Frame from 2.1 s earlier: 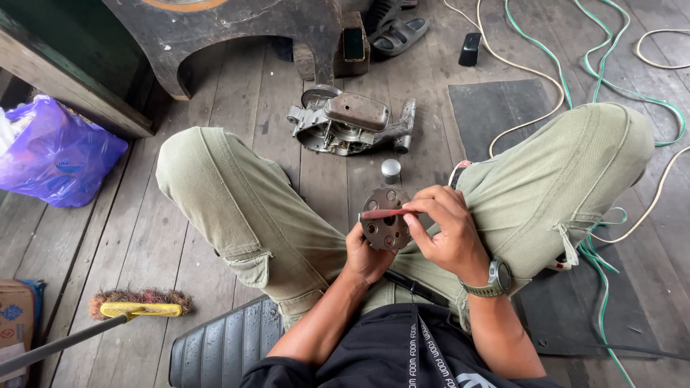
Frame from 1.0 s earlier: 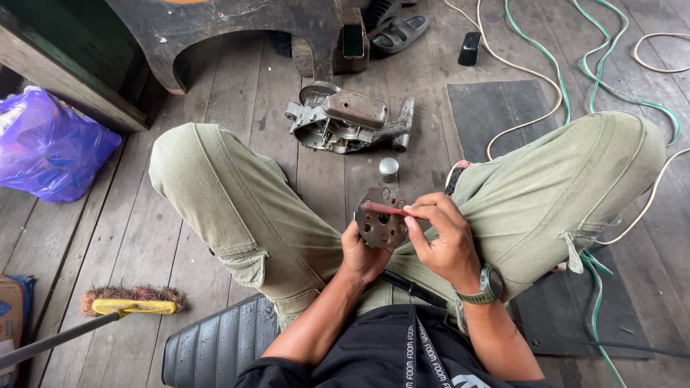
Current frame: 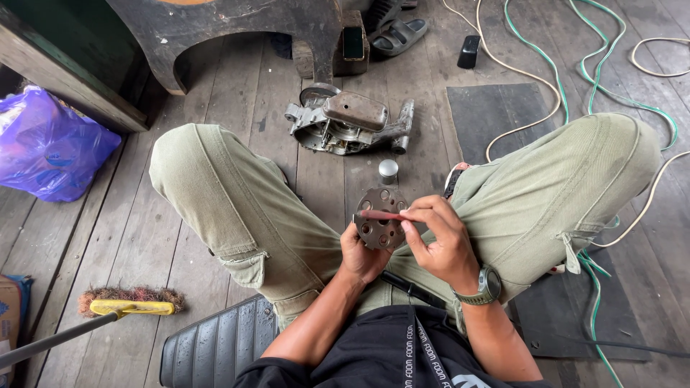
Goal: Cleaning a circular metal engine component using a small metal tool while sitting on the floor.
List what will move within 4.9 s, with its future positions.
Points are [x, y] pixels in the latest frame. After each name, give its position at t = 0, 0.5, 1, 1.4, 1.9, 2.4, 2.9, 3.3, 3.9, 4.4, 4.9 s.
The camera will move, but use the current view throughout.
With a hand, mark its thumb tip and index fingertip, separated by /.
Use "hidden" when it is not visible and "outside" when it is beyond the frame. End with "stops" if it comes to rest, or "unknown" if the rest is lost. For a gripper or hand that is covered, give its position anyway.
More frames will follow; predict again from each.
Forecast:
round perforated metal plate with hub: [383, 219] [376, 206] [364, 195] [371, 199] [376, 205] [374, 200] [376, 198] [378, 201] [386, 205] stops
small reddish metal tool: [390, 216] [396, 206] [411, 207] [398, 215] [394, 206] [401, 194] [402, 197] [407, 198] [410, 202] [407, 205] [406, 206]
left hand: [366, 219]/[380, 218] [373, 221]/[371, 200] [359, 202]/[363, 195] [368, 204]/[363, 202] [376, 200]/[367, 185] [370, 205]/[346, 174] [394, 220]/[359, 186] [395, 223]/[368, 190] [406, 233]/[380, 200] stops
right hand: [404, 219]/[400, 215] [412, 211]/[410, 205] [423, 211]/[423, 204] [414, 217]/[414, 211] [411, 210]/[409, 204] [419, 202]/[415, 195] [421, 203]/[415, 199] [424, 200]/[417, 192] [424, 200]/[421, 198] [420, 204]/[419, 200] [415, 205]/[415, 199]

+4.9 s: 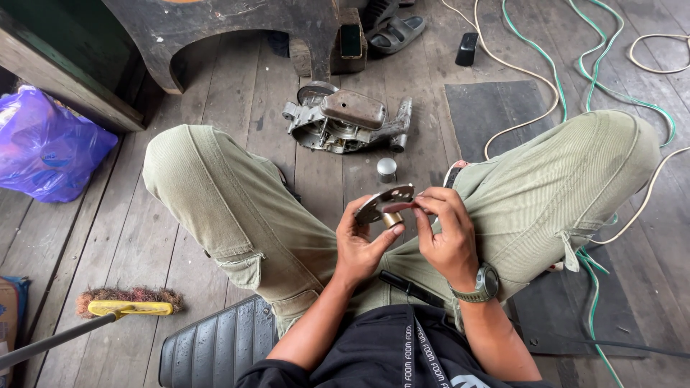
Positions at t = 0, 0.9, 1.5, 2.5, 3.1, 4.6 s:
right hand: [414, 205]/[414, 199] [420, 204]/[419, 199] [420, 206]/[419, 201] [423, 208]/[424, 202] [427, 204]/[427, 200] [429, 204]/[431, 204]

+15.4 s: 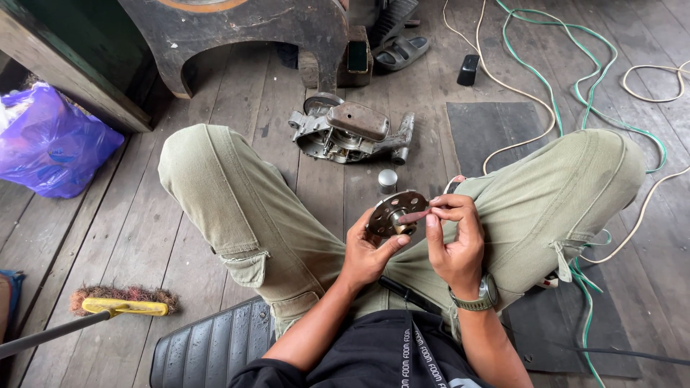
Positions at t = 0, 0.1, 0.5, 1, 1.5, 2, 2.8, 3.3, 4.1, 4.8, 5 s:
left hand: [413, 237]/[401, 209] [413, 237]/[401, 211] [408, 236]/[397, 209] [414, 239]/[393, 203] [414, 243]/[396, 206] [412, 242]/[395, 204] [412, 242]/[396, 205] [411, 239]/[392, 201] stops

